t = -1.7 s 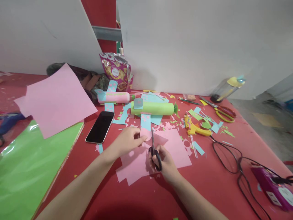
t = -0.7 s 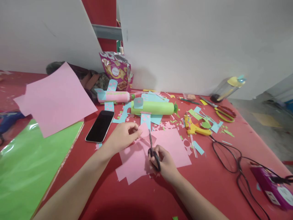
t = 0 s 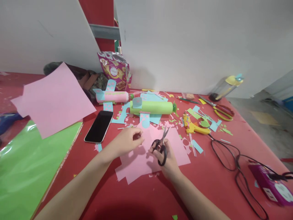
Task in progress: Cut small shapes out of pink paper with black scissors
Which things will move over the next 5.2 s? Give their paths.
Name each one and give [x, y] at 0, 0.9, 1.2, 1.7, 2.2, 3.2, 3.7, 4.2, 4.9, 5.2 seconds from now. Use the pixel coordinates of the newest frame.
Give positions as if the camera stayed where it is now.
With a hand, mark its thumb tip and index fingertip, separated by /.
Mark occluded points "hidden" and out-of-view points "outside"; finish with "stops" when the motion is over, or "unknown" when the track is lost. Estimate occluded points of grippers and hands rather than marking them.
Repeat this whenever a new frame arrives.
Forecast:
black scissors: [162, 145] [163, 145] [161, 145] [153, 154] [153, 151] [152, 153] [152, 152] stops
small pink paper piece: [146, 137] [151, 148] [148, 136] [148, 133] [149, 133] [148, 134] [149, 135] [149, 137] [149, 140] [149, 140]
left hand: [143, 138]/[138, 143] [150, 147]/[148, 151] [146, 138]/[145, 140] [145, 131]/[143, 131] [147, 133]/[145, 134] [146, 133]/[144, 134] [147, 135]/[145, 136] [147, 139]/[145, 136] [147, 138]/[141, 146] [147, 138]/[140, 148]
right hand: [153, 149]/[160, 147] [153, 150]/[162, 146] [154, 148]/[160, 146] [149, 157]/[152, 151] [154, 156]/[154, 152] [151, 156]/[153, 152] [154, 157]/[153, 153] [158, 157]/[155, 153] stops

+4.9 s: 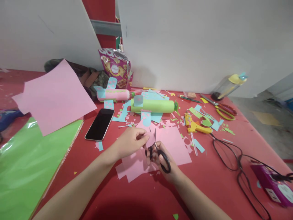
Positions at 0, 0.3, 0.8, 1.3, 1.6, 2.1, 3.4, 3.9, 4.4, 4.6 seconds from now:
small pink paper piece: [150, 139] [150, 139] [152, 140] [153, 140] [154, 141] [152, 141] [151, 131] [152, 132] stops
left hand: [148, 137]/[142, 144] [148, 137]/[141, 146] [149, 137]/[142, 146] [151, 136]/[146, 147] [153, 136]/[148, 147] [149, 140]/[143, 145] [148, 132]/[141, 138] [148, 132]/[141, 139] [149, 134]/[143, 140] [149, 133]/[143, 140]
right hand: [160, 156]/[155, 151] [160, 156]/[155, 151] [160, 153]/[156, 152] [159, 154]/[157, 151] [157, 153]/[157, 150] [160, 151]/[160, 147] [155, 153]/[159, 149] [156, 156]/[157, 151] stops

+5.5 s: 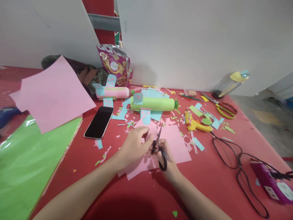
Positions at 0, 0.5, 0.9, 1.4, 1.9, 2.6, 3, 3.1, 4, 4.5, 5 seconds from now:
small pink paper piece: [154, 134] [154, 134] [152, 130] [151, 130] [154, 134] [154, 136] [153, 136] [153, 136] [150, 131] stops
left hand: [151, 133]/[142, 140] [149, 134]/[144, 140] [147, 131]/[147, 137] [147, 129]/[146, 135] [150, 134]/[146, 140] [151, 136]/[144, 142] [151, 135]/[145, 142] [150, 135]/[143, 142] [146, 133]/[142, 138] [145, 129]/[143, 135] [148, 130]/[145, 133]
right hand: [159, 151]/[157, 148] [158, 151]/[157, 149] [156, 152]/[157, 150] [156, 156]/[155, 151] [159, 152]/[158, 150] [159, 151]/[158, 150] [158, 152]/[157, 150] [158, 151]/[157, 150] [155, 154]/[157, 151] stops

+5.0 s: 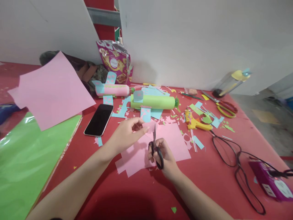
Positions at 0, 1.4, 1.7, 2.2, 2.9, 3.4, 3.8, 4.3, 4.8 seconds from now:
small pink paper piece: [149, 127] [148, 128] [148, 128] [147, 129] [145, 129] [147, 130] [149, 132] [151, 133] [153, 134]
left hand: [148, 127]/[145, 131] [148, 129]/[142, 137] [147, 129]/[144, 136] [147, 128]/[146, 135] [146, 130]/[146, 136] [148, 133]/[144, 139] [148, 132]/[144, 141] stops

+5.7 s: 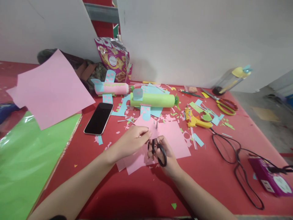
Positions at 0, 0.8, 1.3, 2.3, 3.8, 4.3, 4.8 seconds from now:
small pink paper piece: [153, 133] [153, 133] [148, 129] [152, 130] [148, 125] stops
left hand: [151, 131]/[144, 142] [150, 132]/[143, 142] [147, 127]/[142, 136] [150, 130]/[142, 138] [146, 124]/[143, 130] stops
right hand: [158, 149]/[157, 146] [157, 149]/[157, 146] [157, 149]/[158, 147] [157, 149]/[157, 146] [154, 151]/[155, 148] stops

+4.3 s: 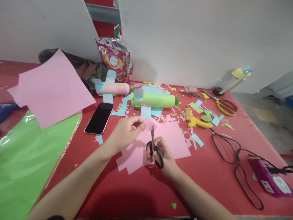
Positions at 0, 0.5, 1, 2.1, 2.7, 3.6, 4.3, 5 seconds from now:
left hand: [146, 123]/[142, 130] [146, 124]/[142, 131] [144, 125]/[139, 132] [144, 126]/[141, 134] [144, 126]/[140, 134] [144, 127]/[138, 135] [145, 127]/[142, 134] [149, 130]/[145, 137]
right hand: [154, 152]/[155, 147] [154, 152]/[154, 148] [150, 156]/[153, 150] [150, 155]/[153, 150] [149, 155]/[153, 150] [150, 156]/[152, 150] [151, 153]/[153, 149] [159, 151]/[157, 148]

